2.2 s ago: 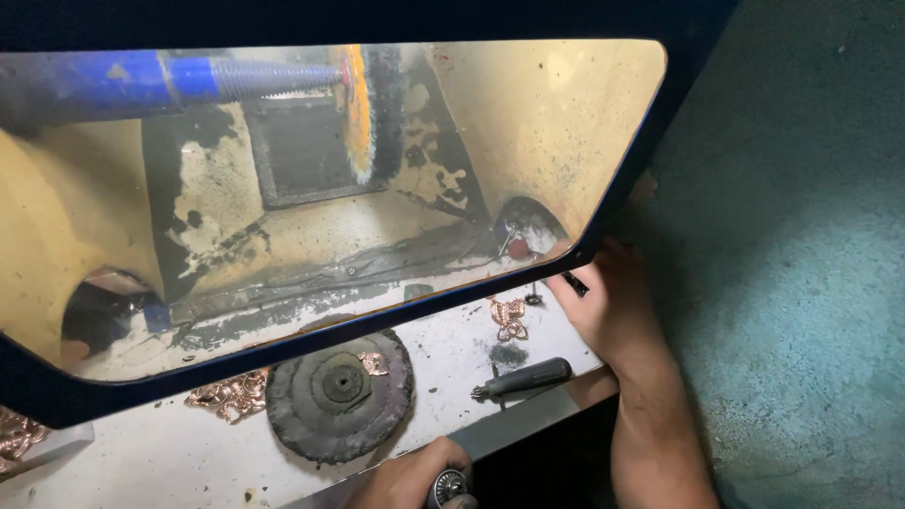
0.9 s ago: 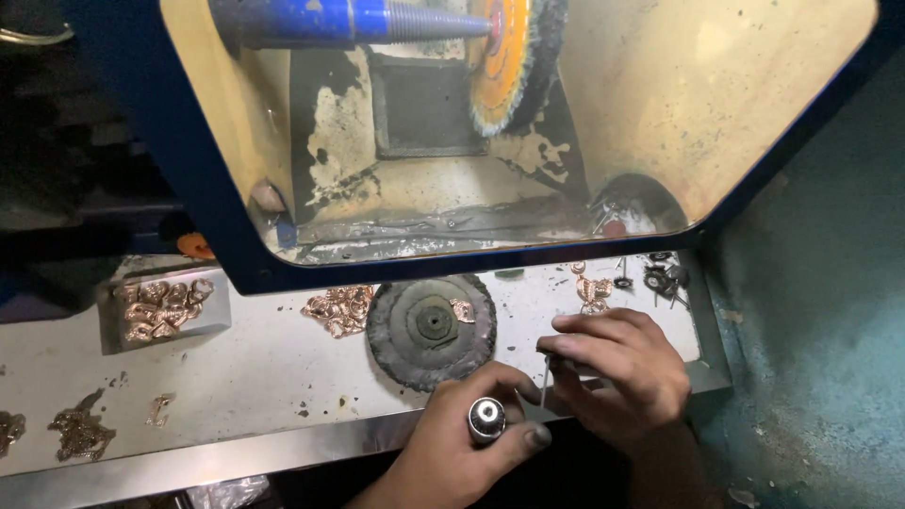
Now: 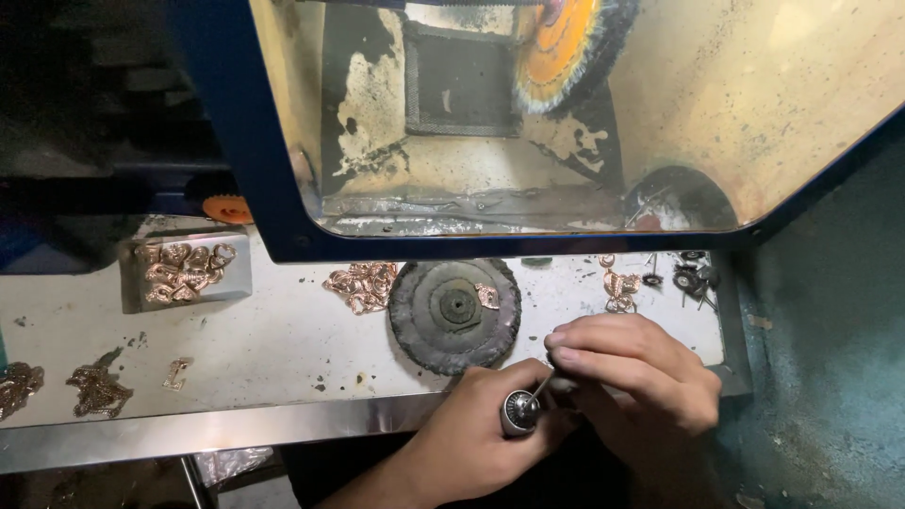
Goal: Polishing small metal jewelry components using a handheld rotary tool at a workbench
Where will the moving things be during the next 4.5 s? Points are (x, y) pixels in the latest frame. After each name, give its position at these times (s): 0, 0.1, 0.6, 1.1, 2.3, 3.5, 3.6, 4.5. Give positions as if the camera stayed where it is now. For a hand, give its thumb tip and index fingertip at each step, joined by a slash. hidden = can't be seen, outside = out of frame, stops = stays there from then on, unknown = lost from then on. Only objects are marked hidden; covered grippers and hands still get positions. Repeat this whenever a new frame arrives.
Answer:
grey rotary tool handpiece: (519, 414) (519, 414) (522, 418) (505, 406) (531, 429) (568, 430) (573, 436) (521, 397)
small black brush wheel bit: (559, 362) (557, 362) (544, 401) (504, 367) (556, 412) (596, 406) (603, 406) (526, 368)
black-handled chuck key: hidden hidden hidden (609, 360) (621, 447) (625, 435) (633, 443) (695, 343)
left hand: (555, 415)/(553, 411) (560, 418)/(551, 412) (553, 428)/(563, 403) (502, 386)/(518, 390) (546, 437)/(543, 398) (579, 436)/(584, 401) (589, 436)/(595, 397) (535, 397)/(545, 404)
right hand: (568, 378)/(558, 356) (570, 367)/(556, 354) (579, 428)/(536, 396) (612, 374)/(613, 347) (595, 473)/(616, 423) (618, 452)/(613, 430) (612, 447)/(618, 430) (693, 356)/(701, 331)

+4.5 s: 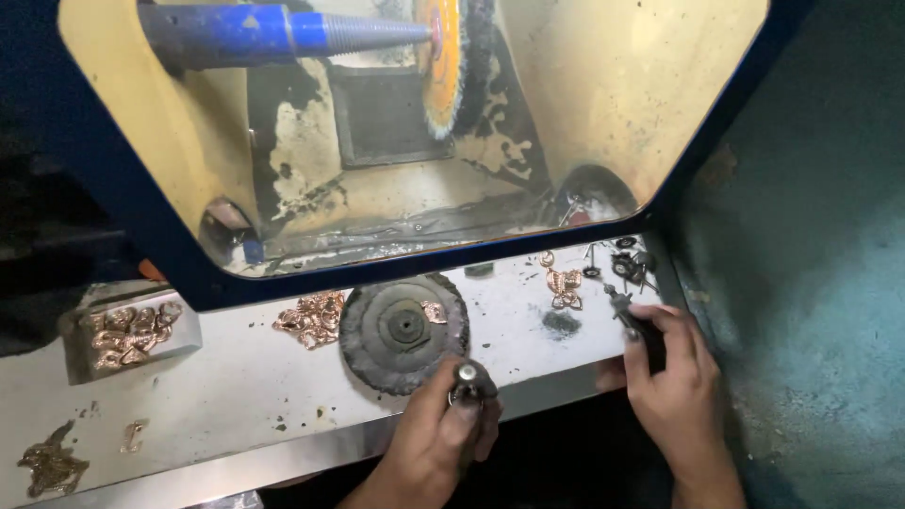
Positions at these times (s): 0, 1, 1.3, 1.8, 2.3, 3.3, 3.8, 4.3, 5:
grey rotary tool handpiece: (465, 402) (545, 301) (545, 300) (540, 308) (499, 319) (499, 322) (496, 326) (502, 316) (500, 320)
small black brush wheel bit: (467, 373) hidden hidden (493, 283) (447, 318) (450, 322) (445, 329) (455, 318) (450, 320)
black-handled chuck key: (638, 324) (645, 305) stops
left hand: (473, 398)/(492, 404) (475, 269)/(452, 254) (463, 261)/(455, 268) (436, 313)/(426, 307) (426, 301)/(410, 313) (402, 291)/(413, 313) (401, 289)/(412, 310) (403, 291)/(410, 315) (415, 296)/(415, 314)
right hand: (635, 337)/(639, 312) (541, 318)/(538, 268) (541, 319)/(538, 269) (533, 317)/(543, 289) (484, 337)/(500, 298) (483, 338)/(500, 304) (481, 345)/(495, 308) (487, 337)/(505, 298) (486, 338)/(501, 302)

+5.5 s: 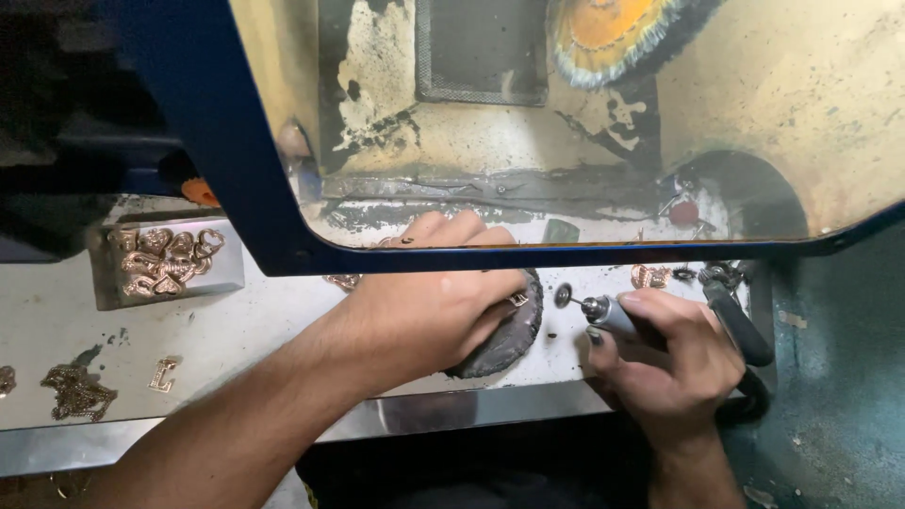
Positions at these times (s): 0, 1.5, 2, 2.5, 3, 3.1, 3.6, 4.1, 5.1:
grey rotary tool handpiece: (618, 320) (589, 321) (627, 289) (585, 332) stops
small black brush wheel bit: (563, 296) (530, 300) (527, 302) (523, 305) (522, 309) (523, 311) (525, 311) (523, 316) (522, 318)
squarish copper pendant: (519, 298) (522, 309) (520, 305) (515, 305) (517, 309) (519, 311) (520, 315) (516, 320) hidden
left hand: (516, 302)/(487, 305) (524, 292)/(497, 308) (522, 314)/(499, 302) (517, 315)/(499, 299) (493, 286)/(489, 306) (494, 290)/(493, 308) stops
right hand: (593, 330)/(628, 302) (570, 330)/(596, 295) (607, 288)/(630, 266) (569, 348)/(587, 306) (568, 351)/(583, 310) (571, 351)/(585, 311) (570, 351)/(585, 307) (570, 356)/(579, 315) (568, 358)/(579, 320)

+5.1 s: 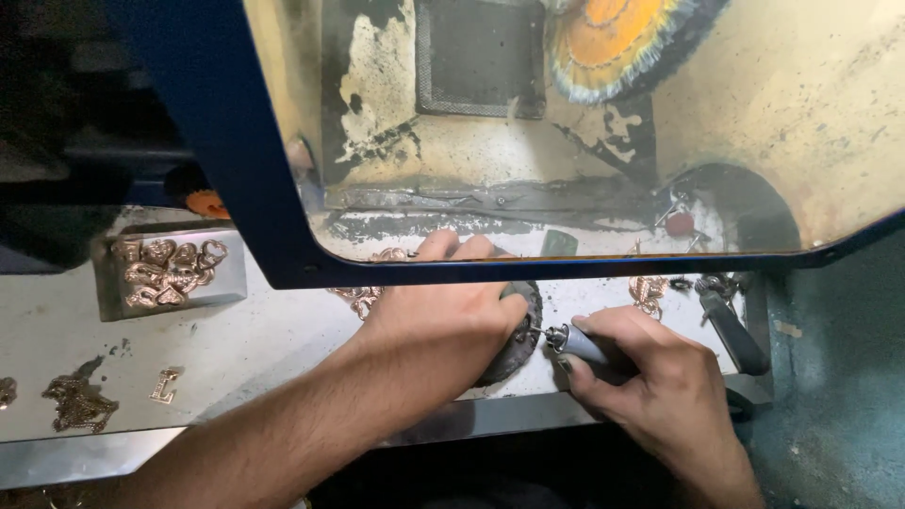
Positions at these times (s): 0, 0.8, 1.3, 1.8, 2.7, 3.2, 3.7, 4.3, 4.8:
grey rotary tool handpiece: (583, 346) (627, 335) (669, 351) (679, 348) (705, 346) (702, 340) (627, 307) (620, 298) (632, 304)
small black brush wheel bit: (522, 327) (570, 291) (634, 302) (652, 301) (686, 292) (679, 287) hidden hidden hidden
oval copper pendant: hidden hidden (637, 261) (637, 261) hidden hidden hidden hidden (508, 308)
left hand: (494, 306)/(489, 327) (510, 299)/(491, 331) (510, 315)/(496, 323) (377, 300)/(368, 304) (645, 226)/(640, 239) (542, 300)/(558, 297) (544, 296)/(565, 299) (529, 296)/(533, 299) (491, 273)/(492, 278)
right hand: (568, 365)/(579, 328) (607, 338)/(621, 304) (664, 347)/(669, 328) (682, 350)/(679, 329) (715, 345)/(701, 327) (708, 341)/(705, 314) (615, 318)/(632, 278) (606, 310)/(623, 270) (620, 309)/(637, 270)

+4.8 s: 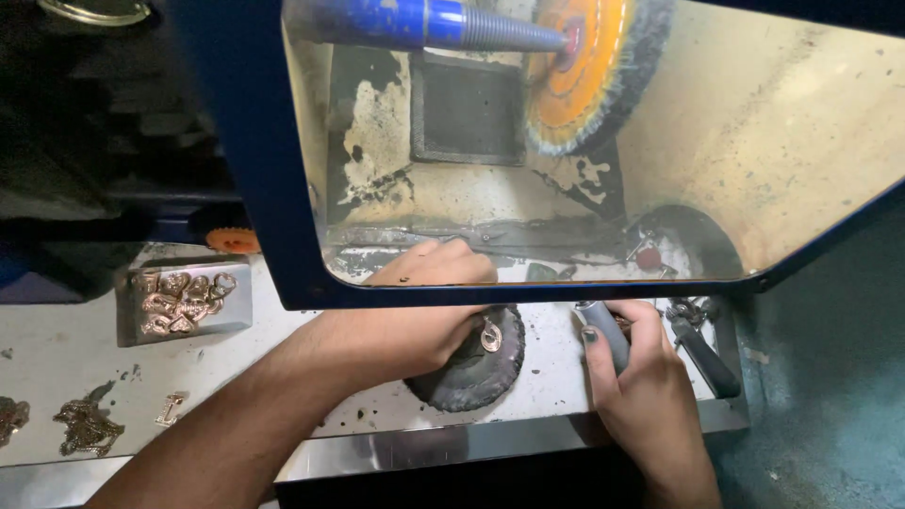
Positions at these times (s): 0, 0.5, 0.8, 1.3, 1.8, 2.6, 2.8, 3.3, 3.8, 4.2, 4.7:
grey rotary tool handpiece: (607, 334) (608, 348) (602, 350) (604, 354) (569, 351) (557, 352) (560, 350) (556, 348) (557, 346) (558, 347) (573, 352)
small black brush wheel bit: hidden hidden (554, 308) (555, 319) (508, 339) (501, 341) (503, 340) (502, 339) (501, 337) (503, 336) (518, 339)
left hand: (475, 304)/(476, 309) (489, 303)/(475, 318) (492, 313)/(476, 316) (493, 311)/(477, 325) (491, 317)/(483, 320) (492, 311)/(483, 306) (501, 316)/(487, 310) (494, 313)/(485, 309) (492, 309)/(484, 307) (499, 314)/(485, 312) (496, 358)/(496, 328)
right hand: (596, 338)/(610, 302) (590, 354)/(614, 319) (593, 362)/(606, 326) (585, 360)/(607, 336) (544, 364)/(571, 330) (536, 367)/(559, 333) (542, 366)/(563, 333) (538, 364)/(557, 331) (539, 360)/(557, 329) (541, 360)/(557, 329) (546, 370)/(581, 335)

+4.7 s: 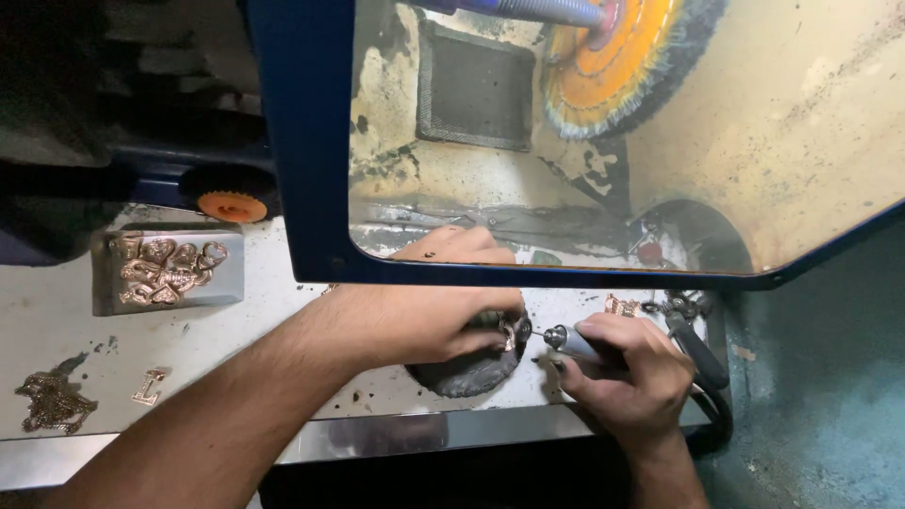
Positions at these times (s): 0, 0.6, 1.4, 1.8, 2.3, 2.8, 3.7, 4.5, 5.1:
grey rotary tool handpiece: (580, 345) (567, 344) (588, 345) (572, 350) (593, 348) (571, 352) (585, 369) (586, 363) (578, 369)
left hand: (502, 348)/(503, 317) (502, 337)/(492, 312) (504, 346)/(512, 312) (504, 309)/(496, 316) (494, 327)/(500, 326) (492, 325)/(488, 333) (504, 329)/(487, 331) (517, 363)/(497, 318) (499, 362)/(492, 327)
right hand: (552, 361)/(588, 328) (543, 358)/(572, 325) (555, 359)/(593, 327) (547, 365)/(577, 330) (564, 365)/(598, 332) (549, 362)/(573, 337) (569, 366)/(584, 345) (572, 363)/(587, 342) (564, 370)/(579, 347)

